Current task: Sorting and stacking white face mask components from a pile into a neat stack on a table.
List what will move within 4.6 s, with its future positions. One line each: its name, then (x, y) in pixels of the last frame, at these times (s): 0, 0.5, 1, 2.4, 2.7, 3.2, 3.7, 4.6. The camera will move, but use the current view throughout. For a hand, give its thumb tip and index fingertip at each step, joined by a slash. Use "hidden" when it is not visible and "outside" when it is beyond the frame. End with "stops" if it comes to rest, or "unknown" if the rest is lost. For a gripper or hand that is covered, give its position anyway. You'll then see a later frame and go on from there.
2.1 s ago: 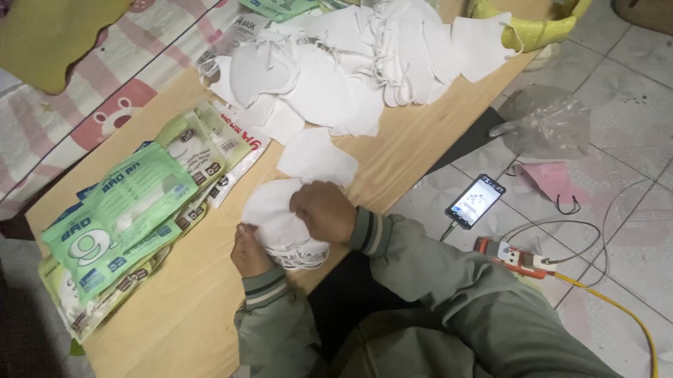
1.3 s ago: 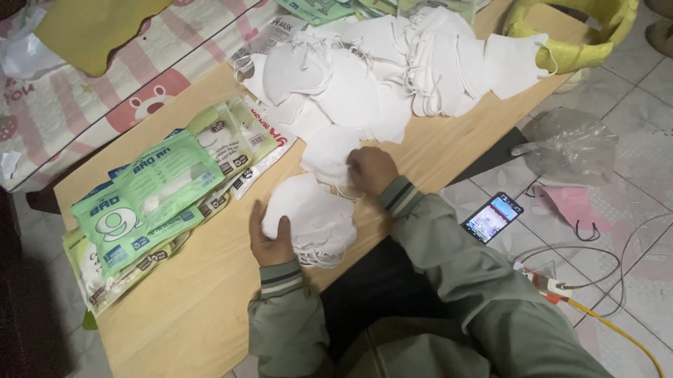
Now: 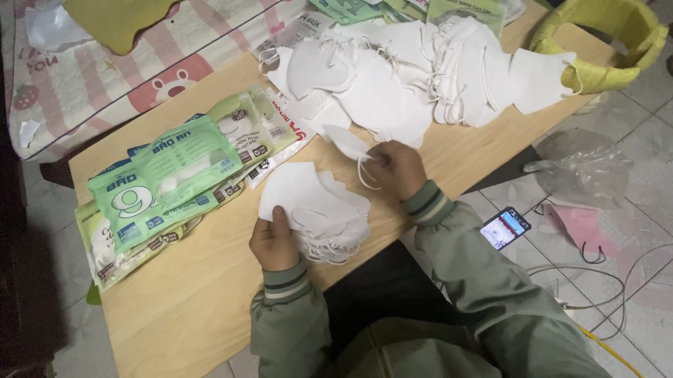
stack of white face masks: (318, 212) (317, 231) (322, 198) (370, 165) stops
stack of white face masks: hidden hidden (208, 231) (315, 201) (313, 212) (308, 210) (308, 205) (318, 201)
white face mask: (348, 144) (300, 197) hidden hidden hidden hidden hidden hidden
white face mask: hidden hidden hidden (349, 129) (325, 180) hidden hidden hidden
white face mask: hidden hidden hidden hidden hidden (360, 154) (354, 150) (313, 187)
left hand: (277, 212)/(267, 202) (296, 210)/(290, 203) (180, 245)/(176, 243) (293, 200)/(286, 190) (272, 192)/(285, 182) (290, 202)/(283, 192) (291, 198)/(285, 188) (293, 184)/(287, 178)
right hand: (374, 166)/(371, 155) (326, 219)/(322, 214) (326, 240)/(308, 215) (378, 129)/(382, 120) (341, 182)/(345, 172) (383, 140)/(383, 132) (362, 144)/(367, 115) (322, 169)/(324, 161)

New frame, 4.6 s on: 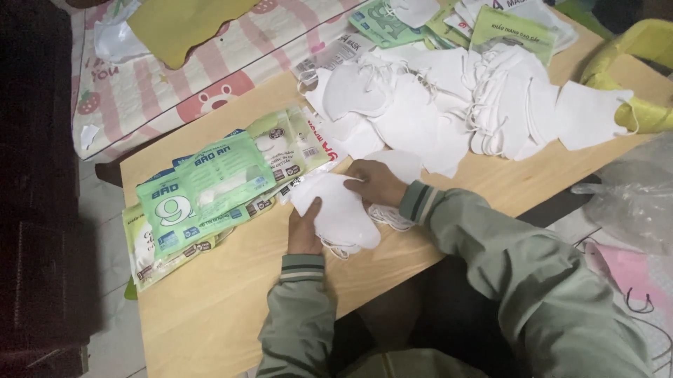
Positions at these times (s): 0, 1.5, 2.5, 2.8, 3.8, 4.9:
white face mask: hidden (391, 180) (338, 207) hidden hidden hidden
white face mask: hidden hidden hidden (390, 180) (342, 210) hidden
left hand: (315, 200)/(310, 193) (316, 205)/(311, 196) (323, 206)/(303, 189) (319, 208)/(317, 197) (301, 202)/(310, 201) (303, 206)/(296, 198)
right hand: (346, 188)/(348, 179) (403, 169)/(404, 155) (361, 169)/(355, 161) (395, 175)/(398, 153) (354, 183)/(355, 176) (389, 155)/(392, 145)

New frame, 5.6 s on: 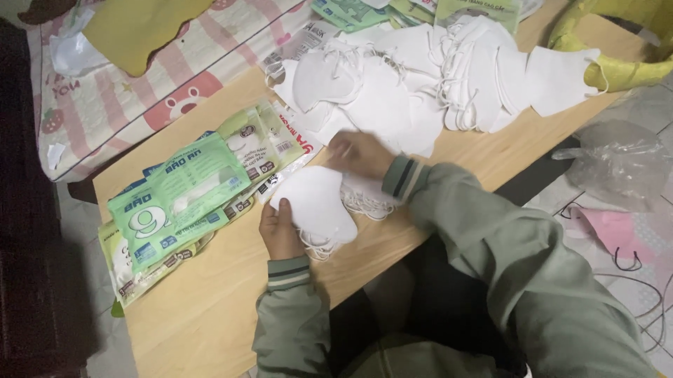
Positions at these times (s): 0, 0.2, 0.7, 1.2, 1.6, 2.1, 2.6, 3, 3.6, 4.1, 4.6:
white face mask: hidden (369, 167) (367, 170) (366, 170) (357, 163) (315, 203) hidden hidden hidden hidden hidden
white face mask: hidden hidden hidden hidden hidden hidden (366, 168) (365, 169) (344, 173) (330, 195) (305, 190)
left hand: (281, 201)/(279, 193) (277, 200)/(275, 193) (278, 201)/(276, 193) (279, 201)/(276, 193) (278, 200)/(277, 193) (288, 200)/(270, 186) (287, 203)/(283, 192) (285, 202)/(281, 193) (277, 195)/(282, 195) (280, 192)/(285, 190) (258, 185)/(261, 171)
right hand: (328, 163)/(330, 147) (372, 159)/(370, 136) (375, 137)/(371, 133) (373, 155)/(370, 144) (363, 138)/(362, 121) (321, 181)/(322, 163) (380, 156)/(379, 140) (380, 144)/(379, 137) (356, 137)/(354, 132) (343, 152)/(344, 150) (308, 151)/(311, 151)

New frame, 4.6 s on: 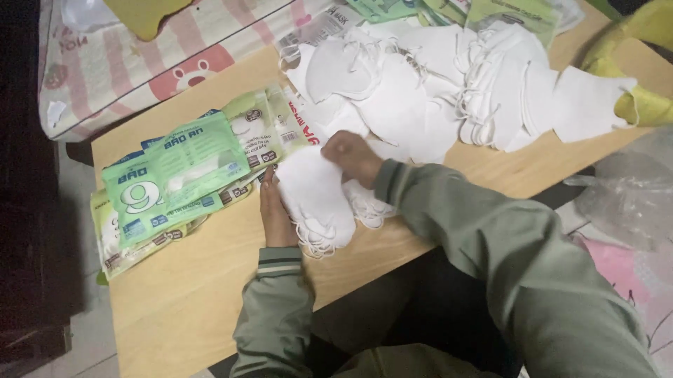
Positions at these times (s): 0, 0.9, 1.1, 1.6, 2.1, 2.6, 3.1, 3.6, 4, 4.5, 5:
stack of white face masks: (319, 210) (337, 202) (335, 212) (342, 204) (345, 210) (349, 207) (344, 213) (349, 201) (342, 192) stops
white face mask: hidden (384, 159) (366, 172) (344, 197) hidden hidden hidden hidden hidden hidden hidden
white face mask: hidden hidden hidden (386, 165) (400, 145) (350, 196) hidden hidden hidden hidden hidden
white face mask: hidden hidden hidden hidden hidden hidden (386, 160) (350, 195) hidden hidden hidden
left hand: (267, 180)/(272, 164) (313, 183)/(310, 173) (295, 174)/(313, 172) (320, 186)/(314, 177) (322, 195)/(326, 185) (322, 190)/(321, 183) (322, 197)/(310, 181) (323, 190)/(320, 191) (312, 178)/(310, 173) stops
right hand: (323, 148)/(326, 149) (401, 138)/(402, 124) (379, 155)/(382, 142) (398, 167)/(408, 141) (407, 141)/(420, 131) (406, 162)/(414, 152) (406, 168)/(416, 160) (353, 212)/(376, 194) (386, 189)/(395, 166) (397, 168)/(416, 148) (397, 173)/(423, 147)

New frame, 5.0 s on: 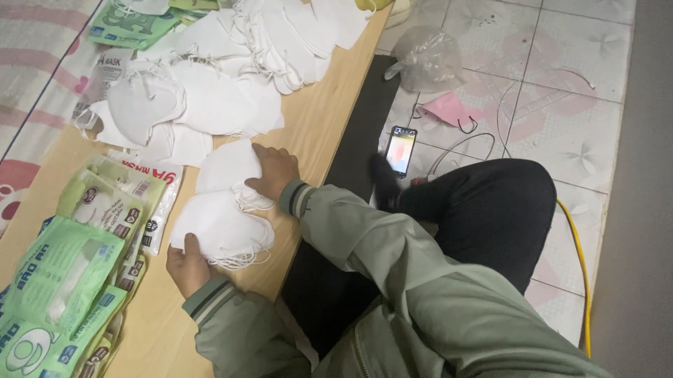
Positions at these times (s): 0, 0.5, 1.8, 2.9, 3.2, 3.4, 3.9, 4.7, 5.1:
stack of white face masks: (222, 229) (225, 231) (236, 235) (234, 247) (238, 245) (236, 237) (224, 229) (234, 229) (236, 235)
white face mask: (228, 166) (228, 167) (228, 226) hidden hidden hidden hidden hidden hidden
white face mask: hidden hidden hidden (223, 204) (217, 224) (221, 223) hidden hidden hidden
white face mask: hidden hidden hidden hidden hidden hidden (251, 184) (246, 179) (232, 162)
left hand: (187, 236)/(181, 231) (197, 235)/(168, 229) (194, 245)/(193, 244) (180, 245)/(172, 241) (163, 250)/(170, 229) (178, 241)/(166, 230) (167, 234)/(148, 226) (193, 242)/(180, 236) (188, 251)/(178, 243)
right hand: (251, 179)/(257, 146) (248, 171)/(244, 153) (236, 168)/(234, 164) (225, 188)/(218, 178) (216, 206)/(213, 198) (213, 180)/(209, 172) (236, 160)/(230, 153) (240, 161)/(237, 155) (236, 124)/(231, 115)

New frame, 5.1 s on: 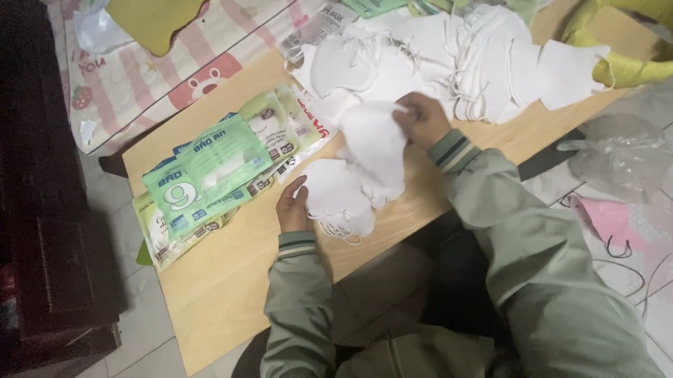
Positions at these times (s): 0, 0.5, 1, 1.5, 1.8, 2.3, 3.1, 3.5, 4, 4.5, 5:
stack of white face masks: (339, 197) (336, 197) (329, 190) (326, 186) (327, 184) (327, 187) (333, 189) (323, 178) (323, 180) (325, 190) (327, 184)
white face mask: (373, 142) (331, 185) hidden hidden hidden hidden hidden hidden hidden hidden hidden
white face mask: hidden hidden (370, 166) (371, 166) (373, 160) (362, 134) (323, 167) hidden hidden hidden hidden
white face mask: hidden hidden hidden hidden hidden hidden hidden (369, 162) (367, 162) (348, 150) (318, 168)
left hand: (301, 188)/(297, 177) (296, 176)/(289, 168) (291, 170)/(287, 159) (287, 164)/(284, 153) (287, 163)/(287, 153) (286, 159)/(287, 153) (295, 158)/(290, 151) (286, 160)/(280, 145) (285, 159)/(282, 148) (284, 154)/(284, 148) (290, 157)/(281, 145)
right hand: (396, 114)/(397, 104) (345, 150)/(347, 143) (378, 155)/(380, 146) (376, 153)/(376, 142) (379, 132)/(381, 124) (377, 113)/(380, 104) (343, 147)/(345, 140) (377, 151)/(378, 130) (374, 137)/(371, 134) (369, 117)/(367, 112) (367, 131)/(370, 123)

